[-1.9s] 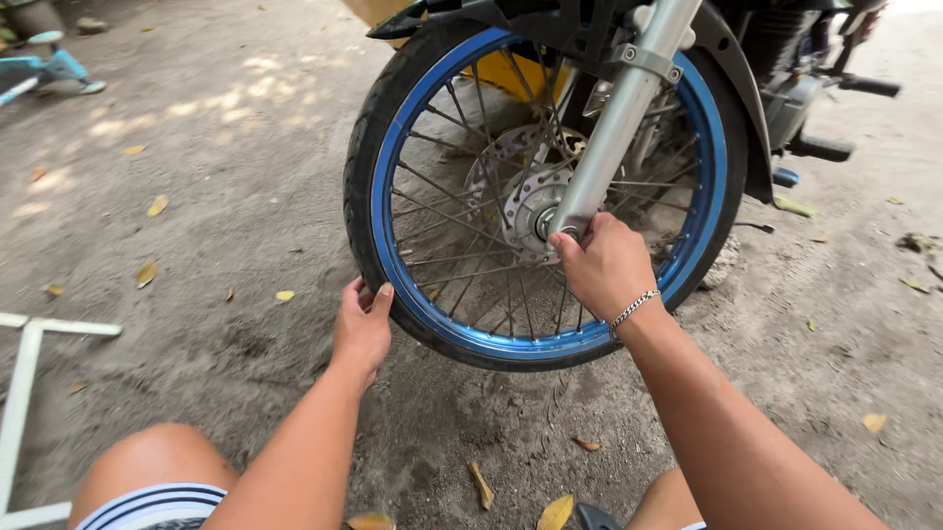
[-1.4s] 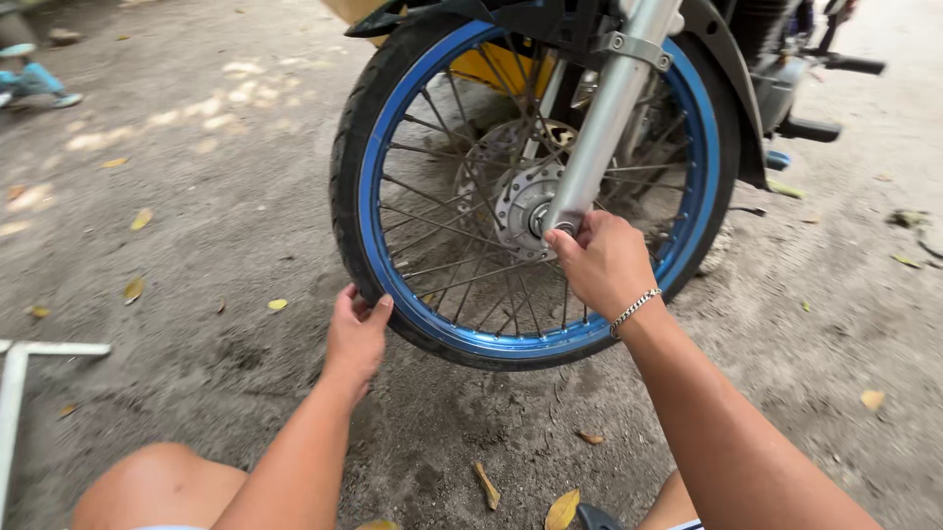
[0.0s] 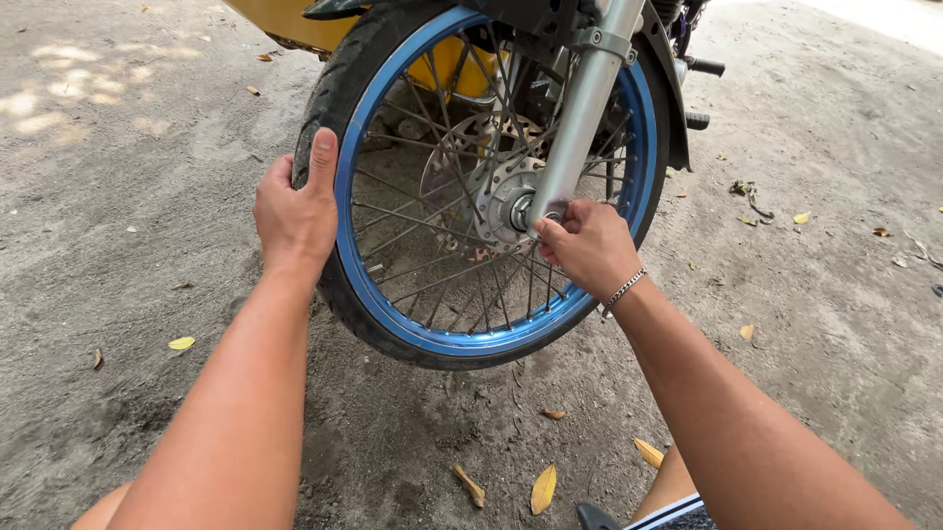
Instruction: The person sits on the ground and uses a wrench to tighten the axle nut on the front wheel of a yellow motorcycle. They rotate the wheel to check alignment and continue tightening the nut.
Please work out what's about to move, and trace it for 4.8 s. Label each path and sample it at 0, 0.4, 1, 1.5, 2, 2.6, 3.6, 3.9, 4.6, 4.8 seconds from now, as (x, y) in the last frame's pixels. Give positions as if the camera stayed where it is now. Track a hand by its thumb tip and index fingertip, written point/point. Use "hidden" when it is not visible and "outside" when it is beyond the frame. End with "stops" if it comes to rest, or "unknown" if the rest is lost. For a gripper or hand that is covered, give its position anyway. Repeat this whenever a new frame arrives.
left hand: (329, 137)/(322, 185) (339, 148)/(321, 193) (362, 82)/(331, 139) (375, 75)/(340, 126) (366, 88)/(334, 142) (355, 101)/(327, 150) (324, 134)/(277, 125) (347, 86)/(316, 119) (354, 65)/(300, 84) (354, 70)/(299, 89)

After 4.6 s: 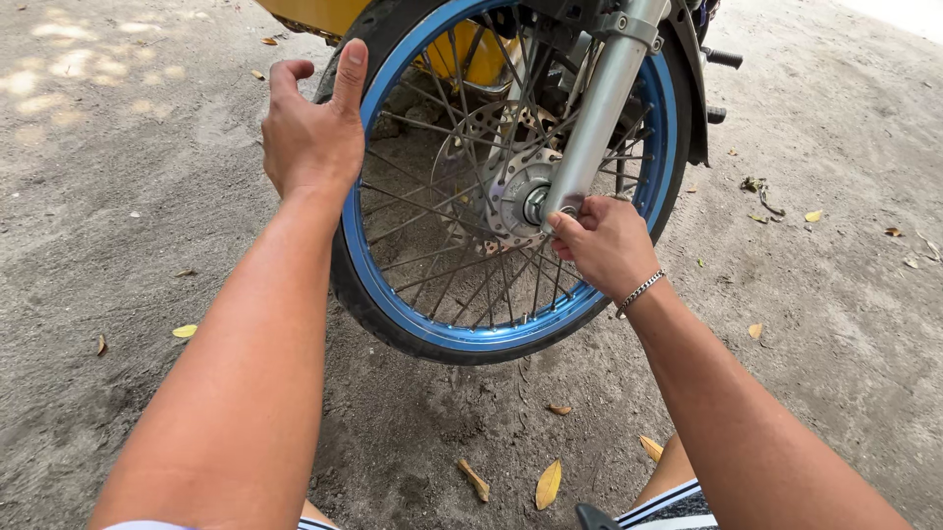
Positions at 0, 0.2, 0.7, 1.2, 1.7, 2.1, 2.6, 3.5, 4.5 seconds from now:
motorcycle front wheel with blue rim: (507, 177) (504, 176) (505, 178) (499, 185) (504, 179) (503, 181) (496, 179) (590, 246) (597, 226)
left hand: (359, 50)/(301, 69) (359, 54)/(300, 74) (350, 90)/(348, 142) (386, 119)/(346, 148) (353, 95)/(349, 142) (350, 95)/(347, 145) (334, 122)/(341, 163) (538, 364)/(563, 332) (470, 192)/(465, 186)
right hand: (550, 214)/(556, 218) (551, 216)/(558, 220) (549, 211)/(552, 216) (572, 214)/(583, 239) (559, 220)/(575, 211) (558, 220)/(571, 220) (555, 220)/(571, 218) (632, 293)/(699, 239) (707, 298)/(730, 241)

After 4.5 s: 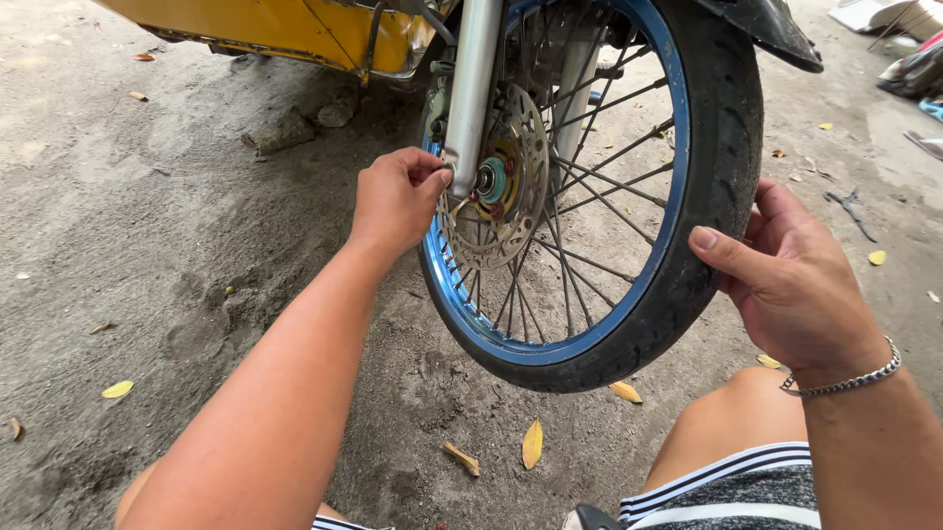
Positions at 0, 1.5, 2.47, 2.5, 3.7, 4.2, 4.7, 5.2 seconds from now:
motorcycle front wheel with blue rim: (586, 184) (621, 176) (623, 177) (623, 177) (633, 194) (696, 177) (662, 176) (525, 146)
left hand: (447, 174)/(439, 168) (447, 169)/(440, 166) (446, 169)/(440, 166) (446, 169)/(441, 165) (456, 181)/(444, 175) (568, 264)/(570, 263) (488, 263)/(396, 225) (339, 247)/(290, 233)
right hand: (703, 229)/(707, 176) (704, 239)/(712, 179) (695, 258)/(705, 195) (696, 257)/(705, 195) (715, 227)/(725, 179) (696, 216)/(674, 177) (564, 253)/(538, 175) (537, 290)/(513, 260)

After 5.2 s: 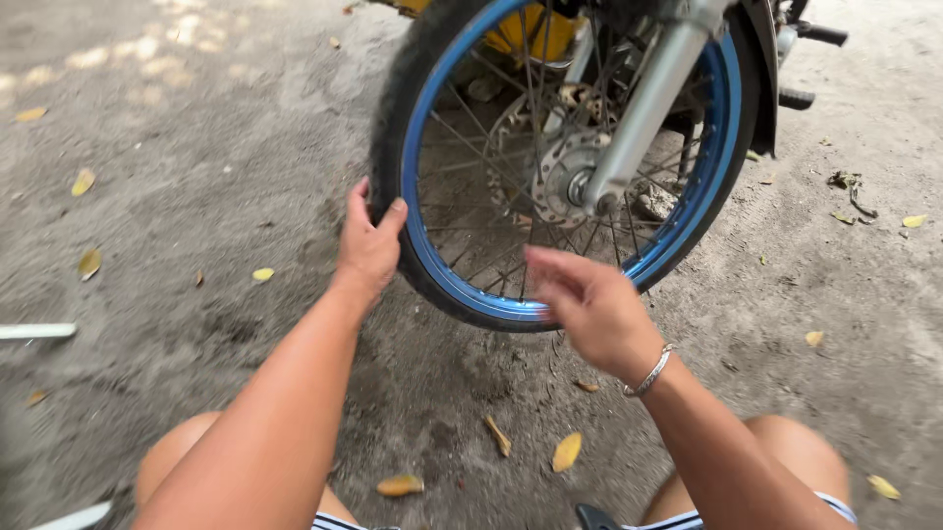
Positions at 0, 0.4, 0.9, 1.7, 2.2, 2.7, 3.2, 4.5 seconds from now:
motorcycle front wheel with blue rim: (564, 155) (648, 114) stops
left hand: (400, 203)/(370, 182) (313, 108)/(388, 125) outside outside outside outside outside outside
right hand: (538, 288)/(527, 255) (302, 138)/(294, 88) outside/(68, 28) outside outside outside outside outside

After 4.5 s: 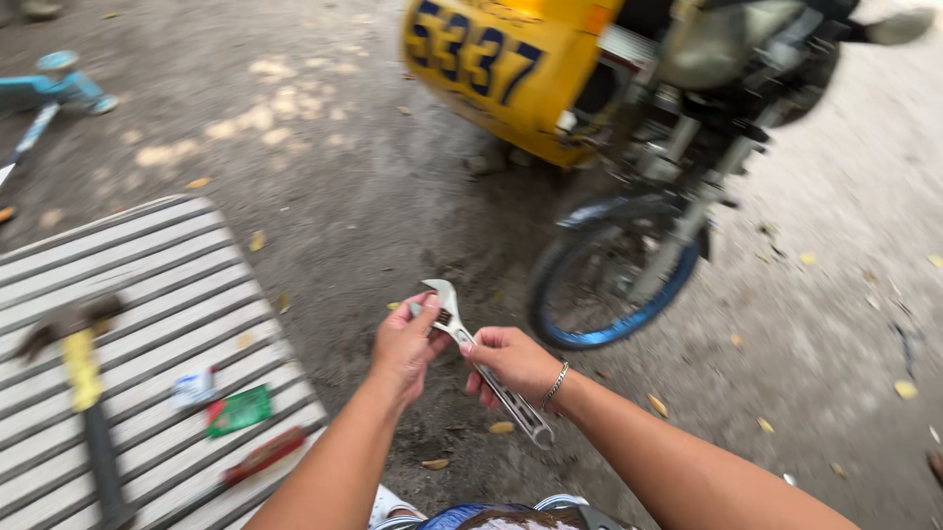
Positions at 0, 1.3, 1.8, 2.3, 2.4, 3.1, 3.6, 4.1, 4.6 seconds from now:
motorcycle front wheel with blue rim: (611, 275) (611, 275) (652, 275) (666, 276) (666, 273) (661, 317) (709, 332) stops
silver adjustable wrench: (486, 368) (896, 381) (803, 391) (712, 427) (704, 431) (696, 470) (695, 482) (694, 472) (663, 445)
left hand: (432, 298)/(438, 291) (673, 311)/(652, 300) (623, 313)/(591, 296) (616, 300)/(598, 284) (616, 303)/(600, 287) (637, 393)/(639, 372) (683, 415)/(691, 413) (690, 427)/(693, 424) (652, 376)/(656, 379)
right hand: (463, 344)/(470, 363) (783, 344)/(766, 363) (728, 358)/(715, 375) (682, 384)/(666, 393) (678, 387)/(663, 394) (683, 421)/(669, 414) (693, 428)/(679, 421) (694, 417)/(682, 413) (661, 385)/(647, 397)

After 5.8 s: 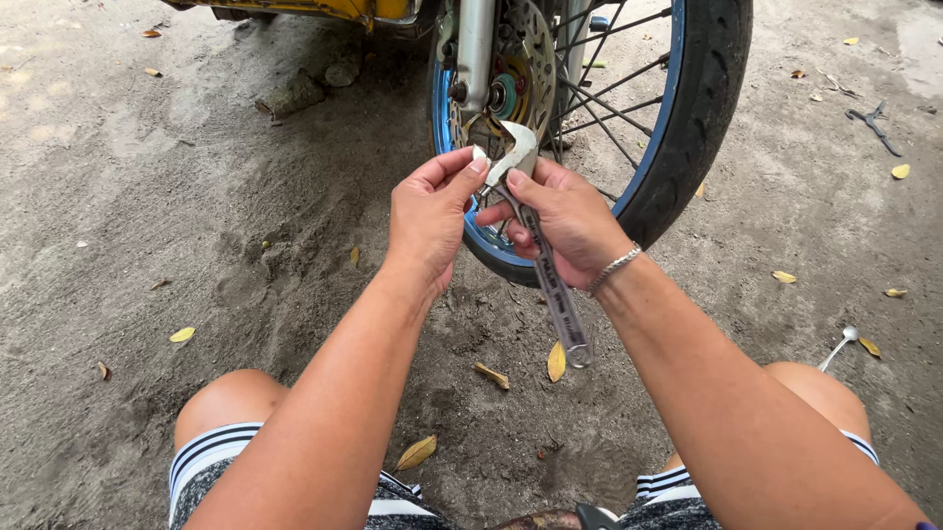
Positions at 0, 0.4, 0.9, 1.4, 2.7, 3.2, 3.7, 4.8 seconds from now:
silver adjustable wrench: (533, 243) (544, 242) (549, 237) (554, 230) (497, 213) (496, 220) (495, 216) (486, 214)
dark axle nut: (458, 91) (458, 91) (458, 91) (458, 91) (442, 101) (457, 116) stops
left hand: (483, 163)/(484, 151) (477, 157)/(479, 153) (466, 151)/(468, 150) (470, 130)/(451, 123) (453, 114)/(442, 102) (441, 118)/(459, 106) (439, 113)/(455, 104) (451, 110)/(458, 104)
right hand: (513, 169)/(497, 177) (500, 165)/(504, 186) (519, 161)/(512, 174) (517, 161)/(511, 174) (465, 150)/(476, 158) (466, 162)/(478, 163) (457, 146)/(469, 172) (456, 139)/(471, 145)

